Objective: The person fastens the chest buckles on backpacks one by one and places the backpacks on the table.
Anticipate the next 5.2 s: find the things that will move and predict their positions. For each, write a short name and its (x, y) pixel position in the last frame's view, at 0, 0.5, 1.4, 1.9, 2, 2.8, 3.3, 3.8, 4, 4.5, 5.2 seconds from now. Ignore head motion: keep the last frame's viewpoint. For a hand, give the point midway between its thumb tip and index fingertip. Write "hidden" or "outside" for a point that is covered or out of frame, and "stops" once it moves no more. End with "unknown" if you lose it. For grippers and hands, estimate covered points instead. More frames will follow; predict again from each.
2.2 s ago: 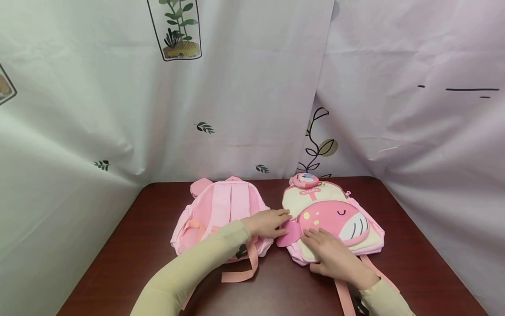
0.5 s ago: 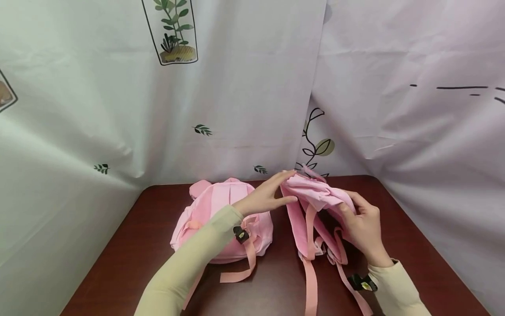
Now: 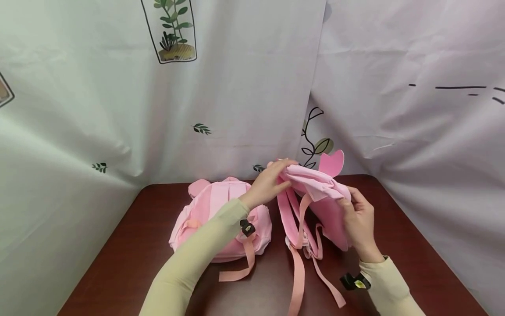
left hand: (292, 174) (296, 165) (303, 168) (302, 166) (302, 166) (304, 158) (306, 160) (310, 167) (312, 171) (320, 181) (299, 184)
right hand: (337, 194) (331, 193) (329, 188) (328, 188) (327, 188) (331, 183) (339, 182) (340, 188) (341, 191) (349, 197) (353, 202)

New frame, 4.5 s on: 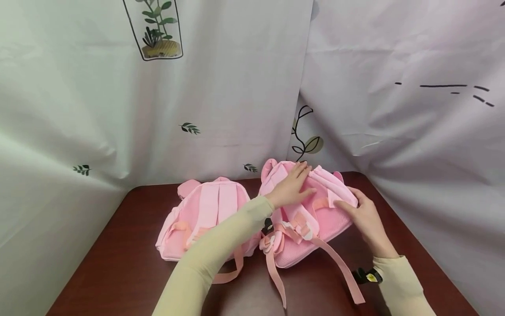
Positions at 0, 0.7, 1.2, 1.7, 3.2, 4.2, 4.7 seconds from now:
left hand: (311, 180) (290, 183) (288, 204) (291, 219) (292, 230) (291, 239) (293, 232)
right hand: (339, 195) (342, 200) (345, 205) (346, 214) (329, 213) (311, 245) (313, 244)

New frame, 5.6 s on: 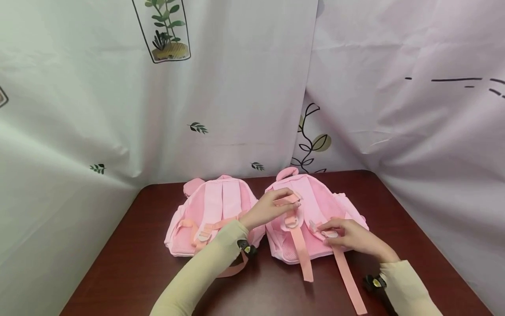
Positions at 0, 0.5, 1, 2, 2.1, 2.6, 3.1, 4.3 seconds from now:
left hand: (296, 205) (288, 194) (285, 196) (290, 203) (291, 204) (290, 204) stops
right hand: (320, 240) (319, 239) (317, 233) (310, 232) (309, 232) (308, 235) (308, 235) (318, 208)

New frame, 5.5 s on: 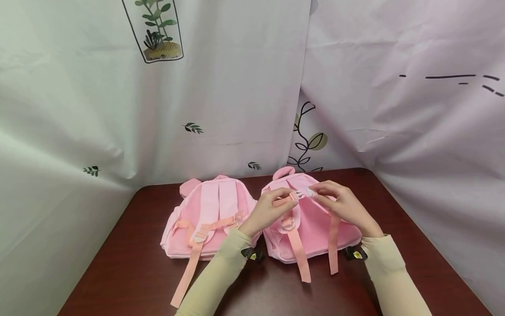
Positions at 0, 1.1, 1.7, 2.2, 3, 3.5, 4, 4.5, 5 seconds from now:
left hand: (294, 199) (295, 204) (296, 204) (295, 203) (296, 203) (297, 201) (297, 202) (299, 203) (302, 218)
right hand: (311, 194) (307, 200) (308, 199) (307, 200) (308, 200) (309, 199) (308, 199) (308, 202) (310, 213)

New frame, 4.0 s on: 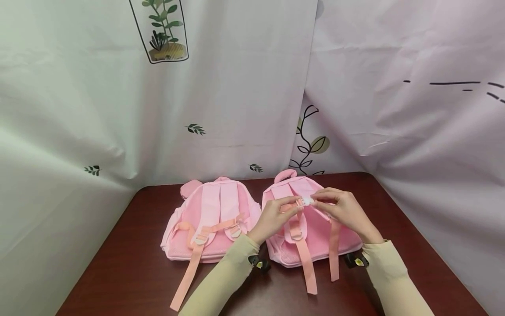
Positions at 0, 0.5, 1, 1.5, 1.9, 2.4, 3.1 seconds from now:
left hand: (300, 205) (301, 206) (304, 221) (305, 235) (307, 245) (310, 232) (310, 232)
right hand: (311, 203) (311, 205) (312, 216) (308, 234) (309, 235) (313, 228) (313, 228)

